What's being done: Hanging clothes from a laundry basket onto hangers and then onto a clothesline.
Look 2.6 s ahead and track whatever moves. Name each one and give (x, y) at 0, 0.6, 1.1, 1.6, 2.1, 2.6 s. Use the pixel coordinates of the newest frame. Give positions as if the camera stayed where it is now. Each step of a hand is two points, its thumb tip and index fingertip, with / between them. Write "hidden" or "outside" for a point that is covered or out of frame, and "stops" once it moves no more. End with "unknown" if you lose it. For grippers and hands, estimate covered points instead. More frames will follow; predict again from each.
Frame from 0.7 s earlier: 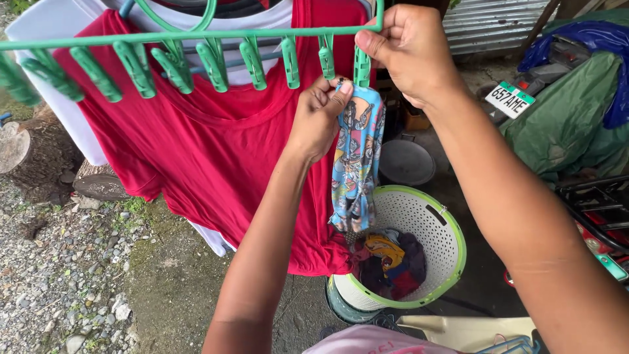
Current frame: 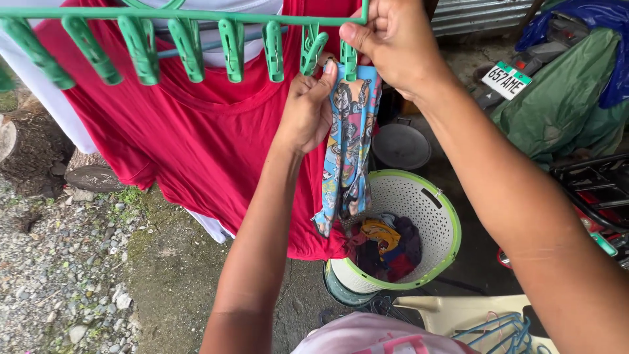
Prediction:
blue cartoon-print garment: (347, 148) (297, 202) stops
green clip hanger: (162, 20) (200, 36) (200, 36) hidden hidden hidden
yellow garment: (381, 234) (381, 234) (381, 234) (381, 234) (387, 224) (380, 211)
dark purple and navy garment: (409, 239) (409, 239) (409, 239) (409, 239) (409, 239) (391, 241)
left hand: (331, 64)/(342, 65) (324, 142)/(283, 123) (388, 228)/(387, 215) (379, 251)/(378, 244) (379, 236)/(378, 229) (393, 254)/(390, 247)
right hand: (341, 31)/(347, 28) (354, 112)/(352, 97) (414, 241)/(421, 240) (394, 249)/(393, 247) (399, 258)/(396, 243) (407, 226)/(404, 224)

